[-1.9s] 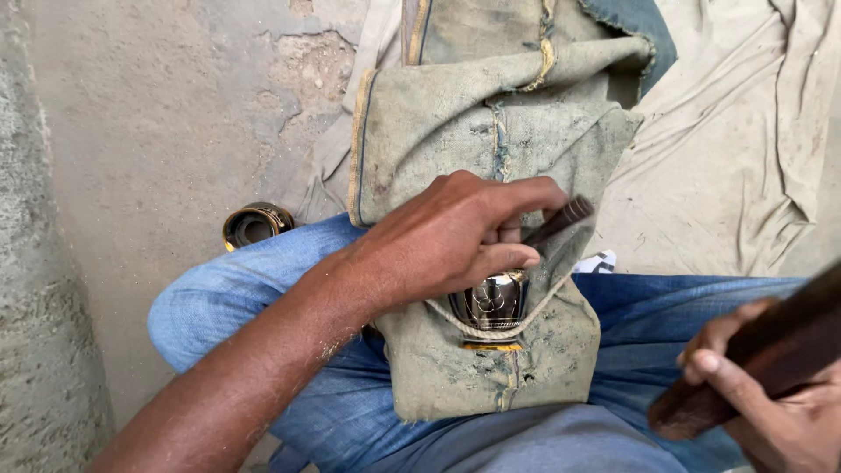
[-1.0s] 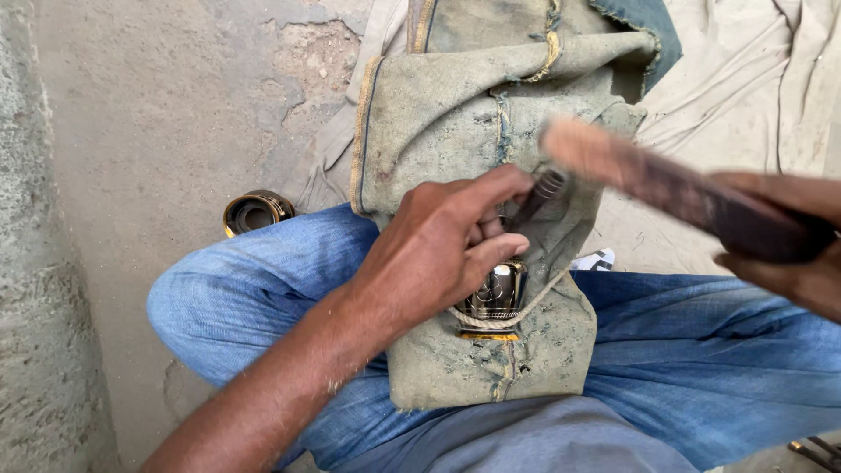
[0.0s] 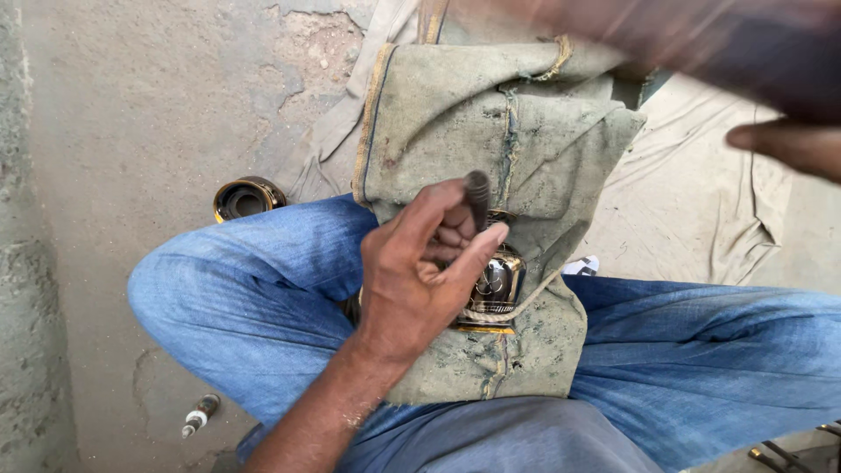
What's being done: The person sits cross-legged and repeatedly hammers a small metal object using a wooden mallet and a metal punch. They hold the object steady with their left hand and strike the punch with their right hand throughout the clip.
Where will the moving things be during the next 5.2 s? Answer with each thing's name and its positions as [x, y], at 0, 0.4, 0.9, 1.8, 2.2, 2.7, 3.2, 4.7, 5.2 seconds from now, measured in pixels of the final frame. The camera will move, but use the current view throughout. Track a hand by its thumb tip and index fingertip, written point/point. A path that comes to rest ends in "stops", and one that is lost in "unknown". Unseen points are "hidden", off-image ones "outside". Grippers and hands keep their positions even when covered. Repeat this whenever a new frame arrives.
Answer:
dark wooden mallet stick: [696, 39] [785, 126] [780, 266] [781, 308] [779, 128] [682, 42] outside [747, 247] [678, 290]
dark metal punch: [477, 204] [534, 200] [550, 237] [504, 195] [509, 202] [459, 193] [424, 210] [512, 245] [511, 283]
left hand: [503, 237]/[480, 193] [520, 247]/[527, 185] [529, 270]/[565, 219] [495, 238]/[507, 175] [498, 248]/[515, 182] [473, 229]/[461, 196] [457, 236]/[431, 220] [496, 282]/[518, 226] [494, 290]/[525, 262]
right hand: [706, 163]/[707, 109] [717, 217]/[739, 184] [674, 342]/[699, 331] [705, 308]/[724, 287] [707, 241]/[725, 207] [659, 121]/[669, 65] [636, 77]/outside [722, 286]/[740, 275] [693, 332]/[721, 307]

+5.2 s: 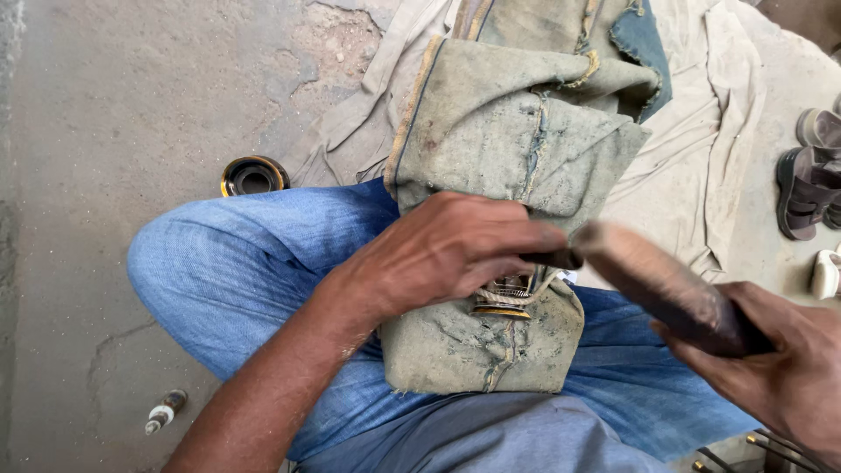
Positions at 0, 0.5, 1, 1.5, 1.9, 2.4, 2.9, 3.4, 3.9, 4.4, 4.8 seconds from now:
dark wooden mallet stick: [670, 289] [794, 248] [626, 73] [555, 79] [511, 44] [555, 109] [822, 144] [687, 260] [809, 195] [521, 45] [564, 125]
dark metal punch: [552, 258] [472, 189] [484, 185] [448, 192] [442, 210] [474, 190] [538, 205] [554, 252] [471, 206] [448, 219] [480, 208]
left hand: [535, 265]/[567, 238] [494, 223]/[479, 191] [494, 223]/[481, 180] [481, 218]/[458, 198] [480, 225]/[453, 221] [498, 223]/[480, 194] [531, 245]/[531, 191] [539, 277]/[571, 240] [498, 235]/[486, 201] [491, 235]/[463, 231] [507, 232]/[484, 214]
right hand: [687, 325]/[706, 306] [722, 196]/[734, 157] [650, 114]/[644, 65] [597, 77]/[563, 35] [628, 74]/[573, 37] [629, 102]/[573, 77] [758, 209]/[788, 211] [725, 272]/[734, 248] [723, 245]/[746, 241] [635, 63]/outside [649, 81]/[588, 71]

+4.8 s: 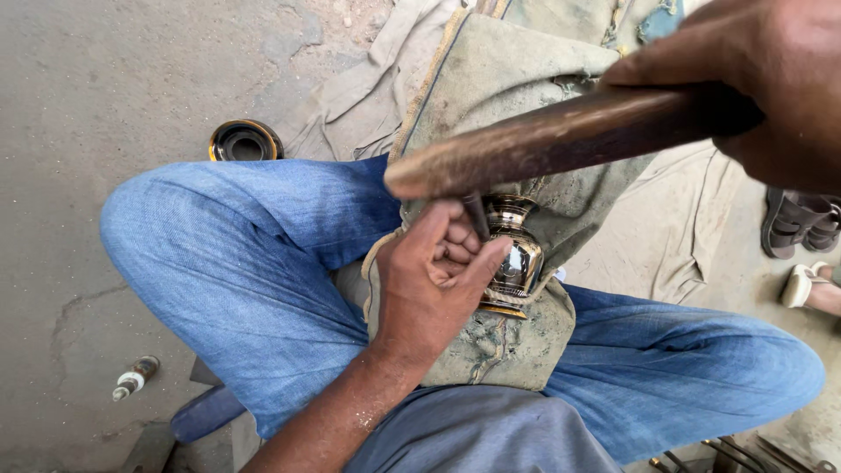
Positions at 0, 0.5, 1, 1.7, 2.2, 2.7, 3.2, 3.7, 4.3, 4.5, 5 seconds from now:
dark wooden mallet stick: [572, 138] [679, 197] [721, 284] [635, 99] [673, 31] [776, 269] [757, 305] [760, 345] [654, 180] [673, 148] [699, 283]
dark metal punch: [476, 217] [542, 222] [576, 274] [449, 203] [463, 201] [571, 243] [590, 260] [543, 217] [522, 223] [542, 218] [605, 263]
left hand: [501, 244]/[479, 223] [538, 263]/[538, 205] [550, 300]/[581, 265] [478, 234]/[462, 202] [490, 238]/[473, 206] [552, 281]/[575, 224] [552, 289]/[593, 245] [549, 265]/[542, 215] [541, 255]/[524, 219] [550, 261]/[537, 211] [577, 292]/[601, 246]
right hand: [665, 103]/[603, 85] [729, 254]/[725, 230] [698, 303]/[717, 305] [699, 171]/[722, 145] [647, 113]/[659, 69] [719, 300]/[748, 275] [697, 341]/[678, 345] [698, 351]/[726, 356] [710, 200]/[731, 120] [701, 218]/[716, 160] [668, 342]/[689, 312]

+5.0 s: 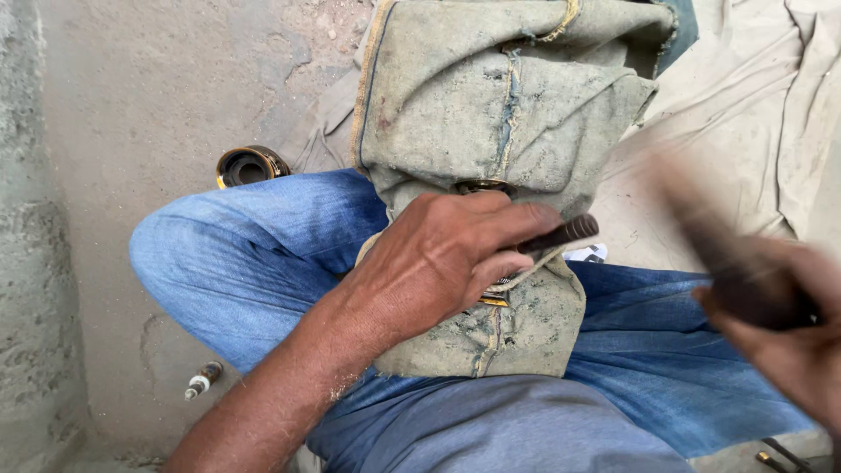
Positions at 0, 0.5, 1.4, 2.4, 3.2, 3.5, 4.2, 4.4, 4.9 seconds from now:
dark wooden mallet stick: [723, 243] [771, 289] [761, 257] [634, 97] [644, 177] [702, 189] [717, 269] [735, 229] [653, 249]
dark metal punch: [556, 236] [568, 224] [565, 229] [450, 215] [525, 199] [551, 200] [590, 237] [575, 209] [596, 223]
left hand: [529, 271]/[550, 219] [541, 265]/[579, 203] [535, 265]/[563, 214] [490, 234]/[457, 220] [530, 237]/[518, 185] [543, 246]/[549, 186] [561, 267]/[589, 231] [552, 255]/[583, 195] [570, 253]/[616, 200]
right hand: [688, 316]/[714, 279] [682, 321]/[720, 298] [663, 283]/[682, 299] [707, 164]/[718, 128] [691, 221]/[704, 171] [688, 279]/[708, 225] [624, 326]/[641, 314] [642, 310]/[670, 290] [649, 318]/[674, 256]

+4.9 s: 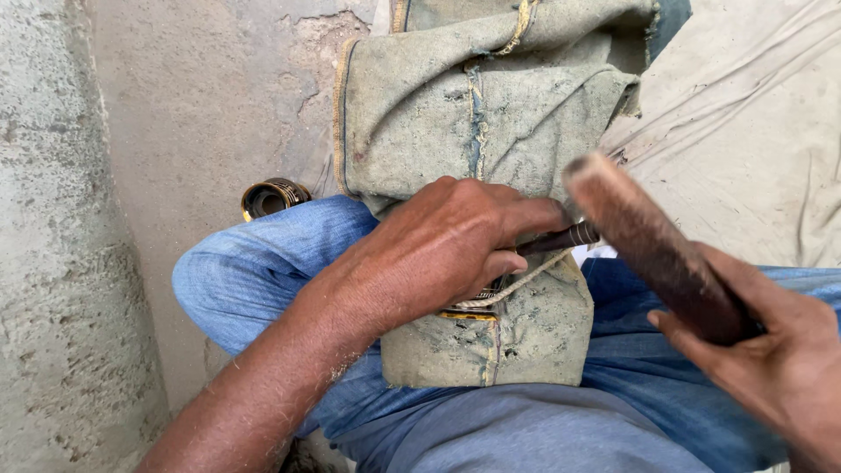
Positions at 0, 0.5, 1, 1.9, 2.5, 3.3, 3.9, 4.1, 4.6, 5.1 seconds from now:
dark wooden mallet stick: [657, 250] [667, 205] [811, 51] [582, 158] [728, 126] [682, 131] [563, 137] [606, 121] [772, 194] [707, 332]
dark metal punch: [557, 240] [529, 221] [427, 240] [448, 227] [524, 213] [459, 190] [451, 206] [440, 213] [558, 220] [569, 256]
left hand: [534, 272]/[575, 216] [511, 259]/[522, 203] [468, 254]/[436, 234] [480, 248]/[447, 234] [516, 254]/[511, 203] [481, 231]/[465, 191] [478, 236]/[449, 209] [474, 237]/[445, 227] [529, 261]/[560, 213] [540, 254]/[583, 245]
right hand: [658, 325]/[681, 256] [696, 264]/[716, 213] [717, 174]/[713, 106] [710, 153]/[612, 81] [700, 258]/[721, 213] [713, 208]/[715, 139] [664, 139]/[615, 79] [637, 134]/[621, 39] [671, 316]/[700, 273] [640, 397]/[661, 365]

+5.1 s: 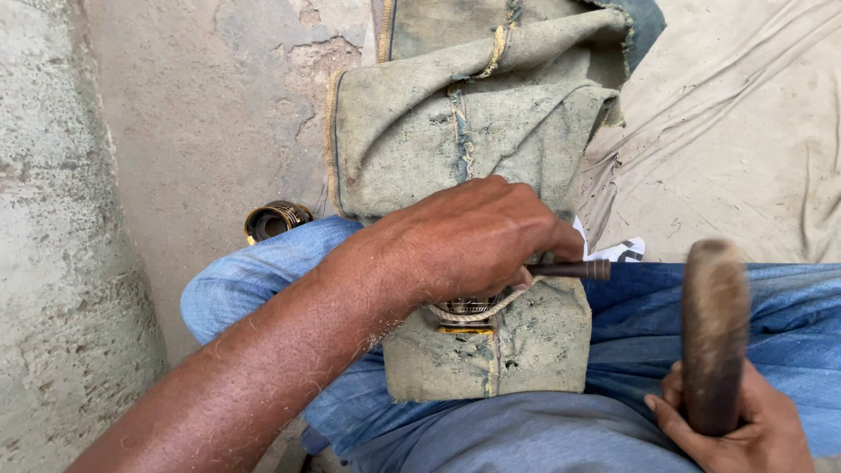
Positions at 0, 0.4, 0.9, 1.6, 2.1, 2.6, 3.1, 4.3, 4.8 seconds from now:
dark wooden mallet stick: [715, 335] [747, 317] [728, 226] [793, 61] [674, 131] [655, 162] [550, 144] [732, 252] [780, 323]
dark metal punch: [566, 269] [563, 267] [537, 232] [467, 196] [484, 196] [488, 204] [426, 231] [537, 212] [534, 231]
left hand: [538, 269]/[580, 258] [532, 284]/[583, 253] [517, 273]/[537, 220] [480, 241]/[473, 196] [486, 243]/[476, 188] [487, 245]/[478, 192] [458, 247]/[429, 240] [509, 262]/[533, 204] [510, 280]/[537, 220]
right hand: [651, 403]/[670, 370] [662, 399]/[679, 364] [703, 320]/[723, 274] [738, 175]/[762, 144] [695, 238]/[701, 144] [737, 210]/[683, 140] [660, 124]/[571, 72] [645, 353]/[658, 299] [706, 330]/[731, 294]

